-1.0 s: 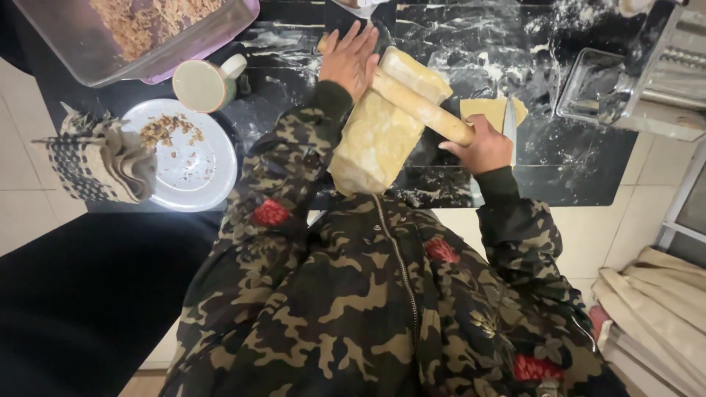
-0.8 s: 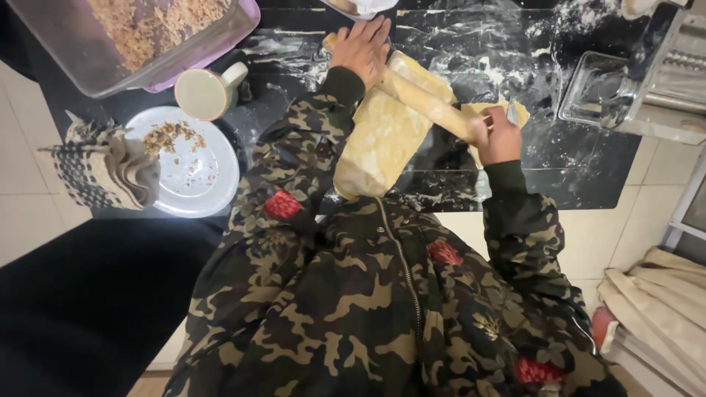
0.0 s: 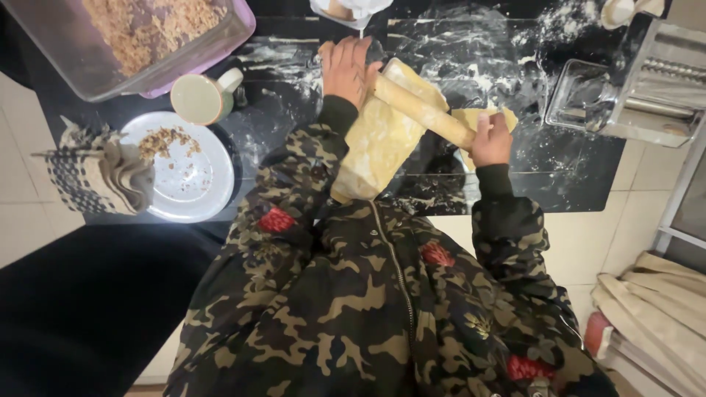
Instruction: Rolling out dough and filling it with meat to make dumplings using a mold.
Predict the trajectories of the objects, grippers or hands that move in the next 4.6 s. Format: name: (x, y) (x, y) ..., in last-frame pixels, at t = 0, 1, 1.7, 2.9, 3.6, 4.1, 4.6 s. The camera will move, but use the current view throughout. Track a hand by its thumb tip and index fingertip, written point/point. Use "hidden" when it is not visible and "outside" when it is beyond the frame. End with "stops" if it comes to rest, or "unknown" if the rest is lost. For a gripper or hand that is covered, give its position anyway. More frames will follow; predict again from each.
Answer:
wooden rolling pin: (408, 103) (439, 83) (413, 101) (364, 92) (366, 68) (369, 68) (359, 80)
large folded dough sheet: (385, 135) (385, 132) (358, 142) (367, 119) stops
left hand: (380, 67)/(370, 39) (439, 150)/(436, 96) (350, 154)/(334, 112) (291, 104)/(295, 106) (294, 62)/(296, 67) (299, 65)/(301, 69) (294, 81)/(299, 78)
right hand: (482, 113)/(483, 122) (513, 103)/(509, 122) (493, 112)/(494, 111) (422, 52)/(423, 22) (430, 28)/outside (430, 27)/outside (425, 55)/(430, 25)

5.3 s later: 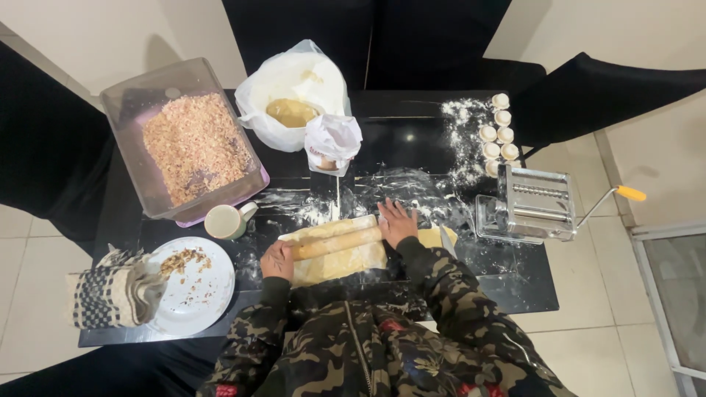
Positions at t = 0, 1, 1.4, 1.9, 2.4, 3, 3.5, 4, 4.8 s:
wooden rolling pin: (336, 243) (347, 238) (348, 237) (350, 256) (348, 272) (347, 284) (345, 266) (342, 277) (352, 237)
left hand: (286, 244)/(288, 244) (286, 238)/(290, 249) (292, 233)/(296, 245) (291, 254)/(294, 264) (289, 270)/(290, 278) (289, 274)/(292, 277) (290, 255)/(289, 257) (288, 268)/(289, 271) (300, 274)/(291, 260)
right hand: (381, 220)/(379, 202) (395, 202)/(392, 197) (395, 206)/(393, 203) (392, 217)/(392, 206) (397, 241)/(396, 222) (402, 278)/(406, 253) (399, 246)/(400, 222) (393, 269)/(401, 244) (397, 263)/(406, 253)

